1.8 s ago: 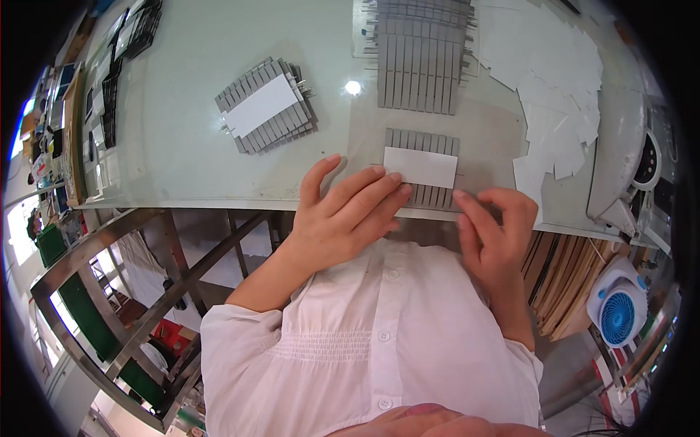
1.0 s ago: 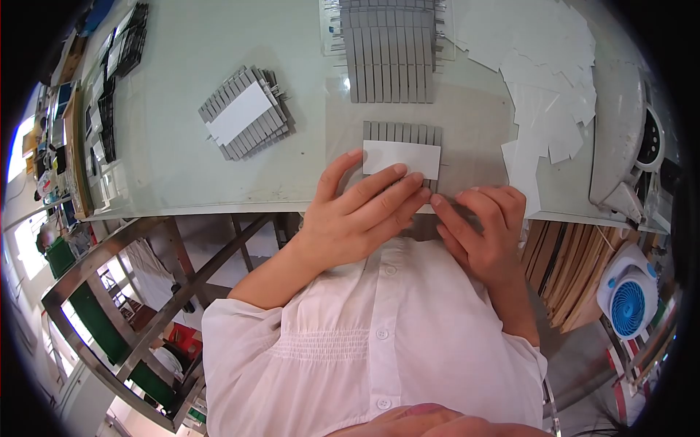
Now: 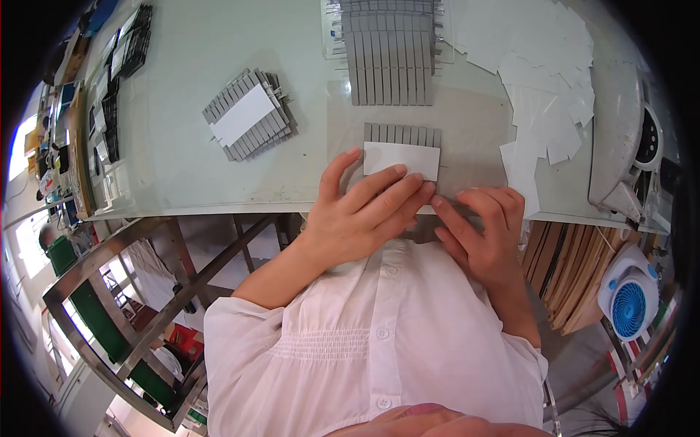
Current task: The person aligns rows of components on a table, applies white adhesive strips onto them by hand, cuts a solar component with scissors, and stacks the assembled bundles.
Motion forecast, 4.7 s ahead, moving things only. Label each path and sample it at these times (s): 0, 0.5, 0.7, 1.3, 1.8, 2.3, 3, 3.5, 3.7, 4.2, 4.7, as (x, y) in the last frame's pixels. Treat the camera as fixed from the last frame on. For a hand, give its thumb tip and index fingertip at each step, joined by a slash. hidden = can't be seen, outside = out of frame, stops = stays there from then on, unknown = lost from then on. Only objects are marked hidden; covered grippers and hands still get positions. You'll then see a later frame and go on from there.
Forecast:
solar cell panel with white strip: (401, 162) (411, 168) (413, 172) (415, 171) (401, 240) (408, 253) (212, 152) (240, 118) stops
black-handled scissors: hidden (618, 210) (624, 196) (603, 268) (474, 248) (459, 266) (612, 259) (626, 200) stops
left hand: (410, 212)/(422, 186) (393, 206)/(418, 175) (397, 208)/(420, 178) (394, 213)/(412, 175) (396, 250)/(400, 230) (408, 249)/(411, 241) (220, 158)/(209, 138) (273, 150)/(227, 97) (274, 144)/(224, 72) (249, 150)/(173, 123) (196, 133)/(143, 124)
right hand: (441, 227)/(438, 203) (619, 219)/(625, 209) (616, 201)/(628, 187) (602, 275)/(620, 260) (471, 273)/(473, 233) (450, 282)/(440, 240) (611, 258)/(624, 247) (621, 195)/(630, 192) (623, 191)/(630, 188) (522, 240)/(524, 231) (456, 181)/(457, 171)

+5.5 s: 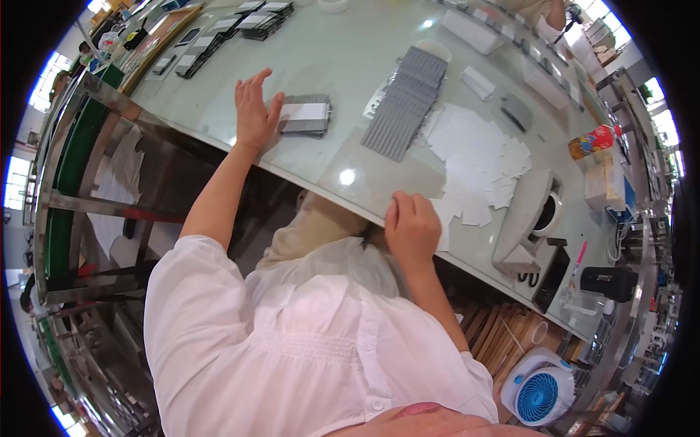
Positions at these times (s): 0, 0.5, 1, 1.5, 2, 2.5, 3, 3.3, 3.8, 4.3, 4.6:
left hand: (282, 93)/(269, 69) (275, 95)/(266, 70) (307, 149)/(311, 89) (303, 148)/(307, 86) (304, 140)/(304, 89) (302, 134)/(294, 85) (301, 122)/(292, 81) (299, 125)/(289, 84) (316, 177)/(315, 141) (256, 146)/(317, 164) (291, 151)/(335, 164)
right hand: (393, 205)/(396, 196) (402, 205)/(401, 188) (409, 219)/(407, 201) (412, 213)/(408, 192) (404, 211)/(402, 193) (490, 383)/(529, 402) (563, 407)/(578, 407) (529, 386)/(556, 370) (381, 190)/(381, 167) (375, 188)/(377, 167) (374, 191)/(377, 169)

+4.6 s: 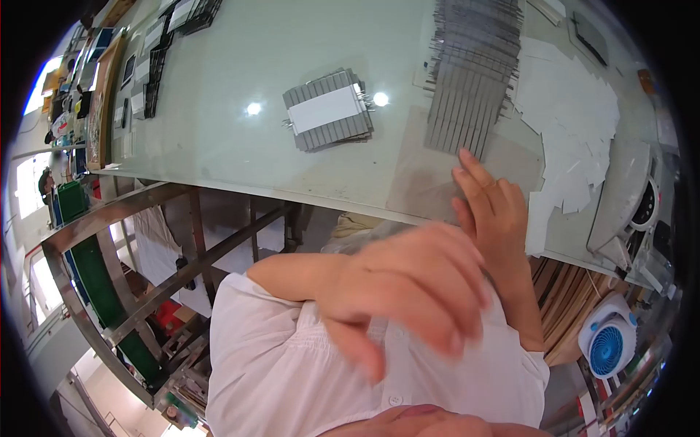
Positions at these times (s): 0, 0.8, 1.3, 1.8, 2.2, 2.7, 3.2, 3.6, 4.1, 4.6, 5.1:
gray striped solar cell panel: (462, 122) (447, 184) stops
left hand: (377, 372)/(448, 351) (419, 236)/(432, 210) (424, 231)/(433, 212) (400, 226)/(416, 197) (405, 228)/(420, 202) (404, 227)/(417, 202) (415, 232)/(422, 211) (412, 233)/(422, 213) (417, 221)/(429, 212) (416, 221)/(431, 213) (434, 237)/(443, 220)
right hand: (460, 197)/(461, 170) (453, 242)/(448, 220) (452, 241)/(447, 219) (440, 237)/(435, 215) (440, 238)/(435, 218) (438, 238)/(434, 217) (442, 236)/(436, 216) (448, 242)/(443, 222) (448, 238)/(445, 218) (452, 241)/(448, 223) (461, 240)/(459, 221)

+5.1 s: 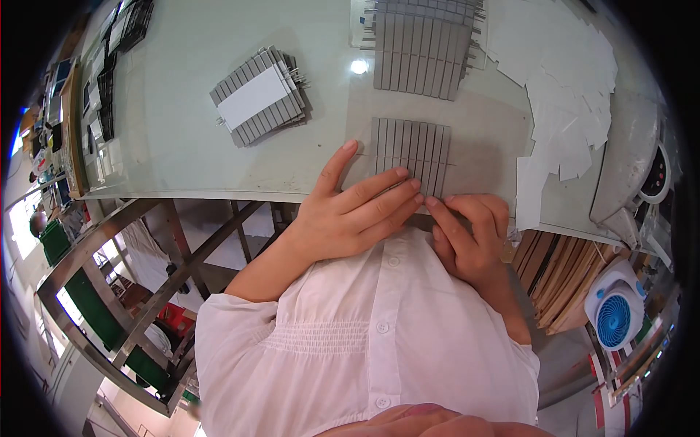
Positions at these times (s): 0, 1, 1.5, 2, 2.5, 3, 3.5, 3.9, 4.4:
white rectangular strip: (528, 194) (528, 194) (528, 194) (520, 203) (500, 222) (402, 233) (411, 161) stops
left hand: (404, 220)/(411, 200) (404, 206)/(412, 203) (405, 207)/(410, 203) (366, 195)/(372, 189) (398, 248)/(401, 245) (379, 240)/(382, 213) (359, 188)/(363, 166) (358, 190)/(364, 166) (363, 193)/(368, 166)
right hand: (436, 222)/(431, 201) (441, 223)/(436, 204) (441, 220)/(434, 200) (518, 219)/(521, 205) (511, 256)/(522, 258) (432, 244)/(444, 239) (439, 181)/(449, 143) (439, 182)/(448, 140) (578, 231)/(594, 215)

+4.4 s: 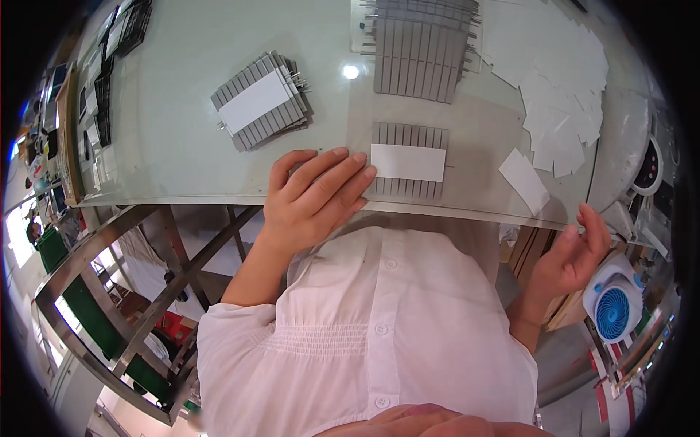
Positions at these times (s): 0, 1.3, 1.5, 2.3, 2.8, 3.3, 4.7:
piece of clear tape: hidden (613, 252) (610, 251) (481, 245) (416, 246) (410, 177) hidden
left hand: (364, 194)/(369, 168) (339, 209)/(340, 189) (357, 209)/(367, 191) (445, 269)/(467, 252) (384, 248)/(397, 240) (377, 186)/(380, 165) (380, 213)/(388, 183)
right hand: (574, 225)/(589, 209) (623, 265)/(621, 258) (617, 266)/(614, 258) (482, 247)/(489, 248) (428, 250)/(438, 247) (436, 189)/(441, 177) (424, 209)/(412, 187)

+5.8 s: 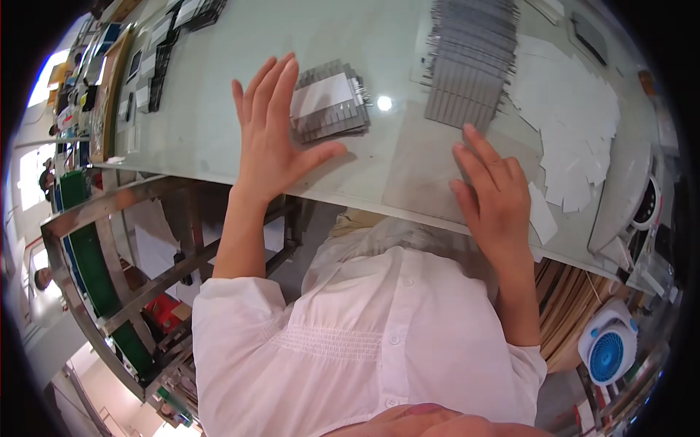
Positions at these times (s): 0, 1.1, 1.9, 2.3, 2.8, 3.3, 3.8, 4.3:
gray striped solar cell panel: (462, 98) (460, 109) (450, 181) (442, 173) stops
left hand: (348, 141)/(304, 62) (407, 196)/(416, 185) (413, 230)/(430, 207) (412, 227)/(423, 205) (412, 230)/(424, 206) (413, 230)/(429, 204) stops
right hand: (460, 183)/(460, 150) (460, 183)/(459, 149) (483, 236)/(484, 218) (484, 229)/(483, 209) (486, 225)/(484, 206) (481, 228)/(479, 209) stops

